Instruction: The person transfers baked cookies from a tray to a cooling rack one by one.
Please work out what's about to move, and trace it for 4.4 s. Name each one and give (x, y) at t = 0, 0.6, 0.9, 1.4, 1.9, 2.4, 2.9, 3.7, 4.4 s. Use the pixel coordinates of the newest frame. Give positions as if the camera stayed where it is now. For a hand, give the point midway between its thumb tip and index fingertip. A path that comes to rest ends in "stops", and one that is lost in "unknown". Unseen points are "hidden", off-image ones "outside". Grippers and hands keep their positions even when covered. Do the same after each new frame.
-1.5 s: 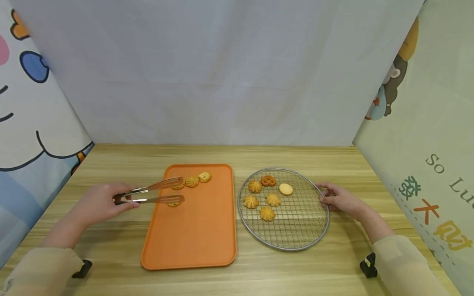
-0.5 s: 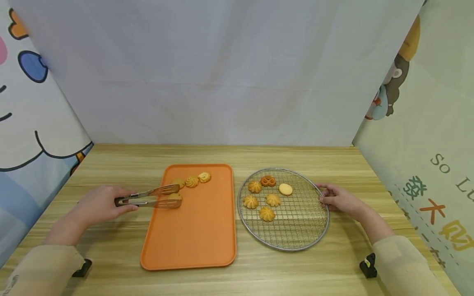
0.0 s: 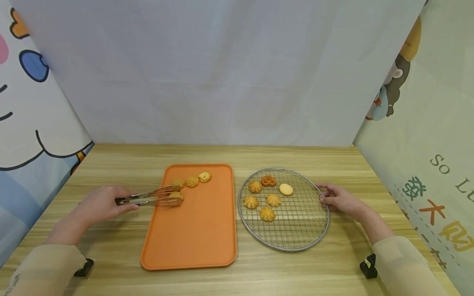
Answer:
metal tongs: (150, 198) (151, 196) (154, 191) (167, 181) (188, 176) (216, 179) (243, 191) (262, 216) (263, 218)
round chocolate chip cookie: (176, 197) (176, 194) (182, 189) (192, 179) (214, 175) (241, 180) (268, 193) (284, 223) (283, 227)
left hand: (141, 198) (141, 196) (145, 191) (156, 182) (175, 178) (202, 181) (227, 192) (246, 209) (248, 211)

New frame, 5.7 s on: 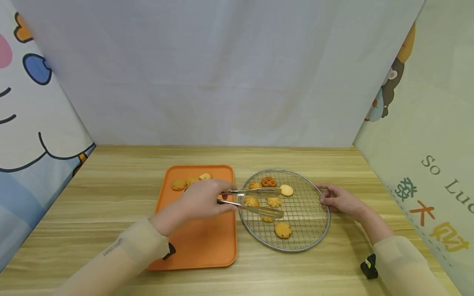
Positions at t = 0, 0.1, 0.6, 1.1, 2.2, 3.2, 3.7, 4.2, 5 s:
metal tongs: (250, 200) (246, 197) (220, 183) (190, 176) (157, 186) (156, 187) (156, 187) (155, 187) (158, 180)
left hand: (235, 197) (231, 195) (209, 186) (181, 181) (151, 189) (148, 189) (148, 189) (148, 188) (152, 183)

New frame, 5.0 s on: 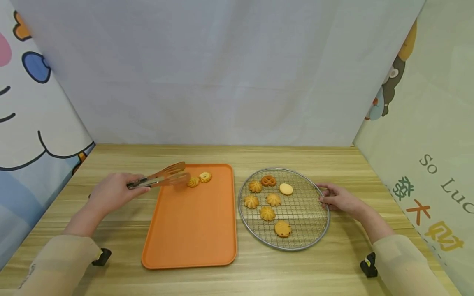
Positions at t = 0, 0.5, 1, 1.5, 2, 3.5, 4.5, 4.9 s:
metal tongs: (158, 179) (165, 170) (175, 159) (197, 151) (228, 153) (273, 198) stops
round chocolate chip cookie: (181, 175) (188, 165) (200, 154) (223, 146) (253, 150) (293, 203) (294, 212) (294, 212)
left hand: (151, 182) (157, 174) (165, 163) (187, 157) (214, 157) (260, 195) stops

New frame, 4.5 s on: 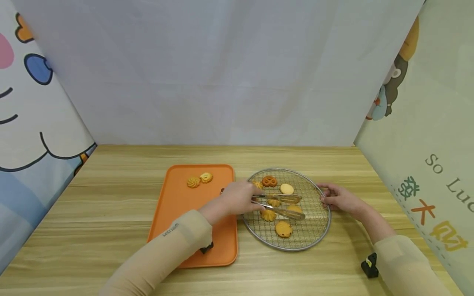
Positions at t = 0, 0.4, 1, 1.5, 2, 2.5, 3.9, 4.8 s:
metal tongs: (276, 203) (275, 202) (267, 197) (254, 187) (235, 178) (213, 172) (172, 181) (173, 184)
left hand: (262, 199) (261, 198) (252, 194) (240, 186) (223, 181) (203, 174) (165, 184) (165, 186)

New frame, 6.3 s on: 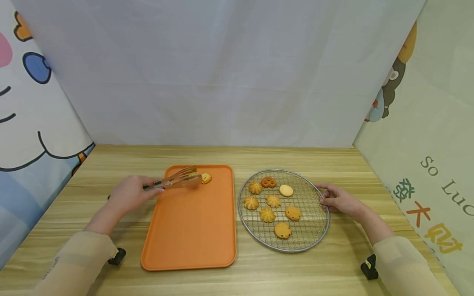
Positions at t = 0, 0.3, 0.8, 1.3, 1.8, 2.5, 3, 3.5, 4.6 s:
metal tongs: (173, 181) (176, 177) (183, 170) (198, 162) (221, 158) (255, 162) (273, 169) (284, 179) (289, 194)
swirled golden butter cookie: (193, 176) (198, 171) (205, 164) (220, 155) (245, 153) (277, 160) (295, 167) (304, 181) (304, 199)
left hand: (164, 185) (168, 180) (174, 174) (186, 167) (208, 162) (239, 166) (257, 170) (270, 180) (273, 191)

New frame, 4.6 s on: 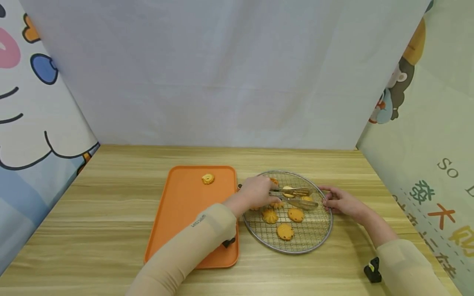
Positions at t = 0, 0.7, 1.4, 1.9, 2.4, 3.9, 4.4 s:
metal tongs: (291, 196) (290, 194) (279, 181) (266, 169) (239, 158) (188, 179) (188, 179)
left hand: (275, 192) (273, 192) (263, 179) (249, 174) (224, 162) (178, 184) (178, 181)

